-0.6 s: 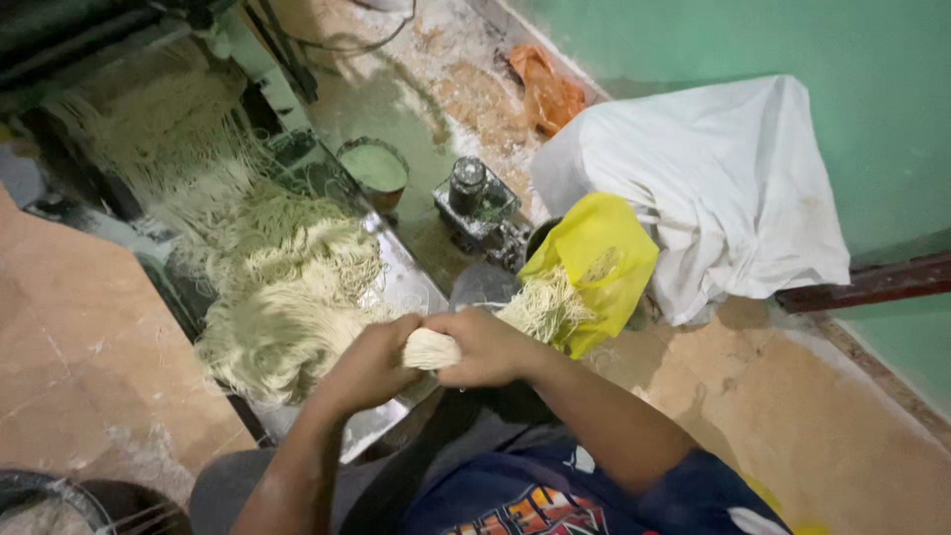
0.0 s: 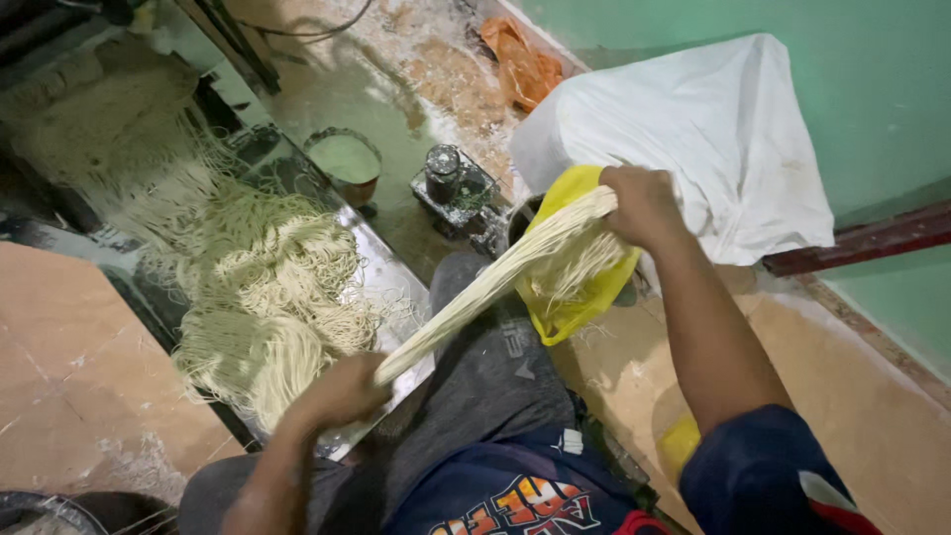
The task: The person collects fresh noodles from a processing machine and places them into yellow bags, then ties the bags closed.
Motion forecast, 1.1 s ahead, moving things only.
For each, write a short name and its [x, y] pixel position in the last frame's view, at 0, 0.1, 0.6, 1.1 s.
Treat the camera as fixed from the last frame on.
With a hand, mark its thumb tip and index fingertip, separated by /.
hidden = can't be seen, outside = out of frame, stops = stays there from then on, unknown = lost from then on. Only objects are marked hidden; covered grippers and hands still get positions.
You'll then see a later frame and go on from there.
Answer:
bundle of fresh noodles: [498, 279] [513, 270] [527, 270] [533, 265]
left hand: [387, 410]/[396, 390] [447, 373]/[451, 344] [479, 340]/[467, 324] [415, 270]/[415, 275]
right hand: [610, 217]/[601, 195] [608, 243]/[599, 175] [490, 327]/[456, 293] [449, 294]/[455, 295]

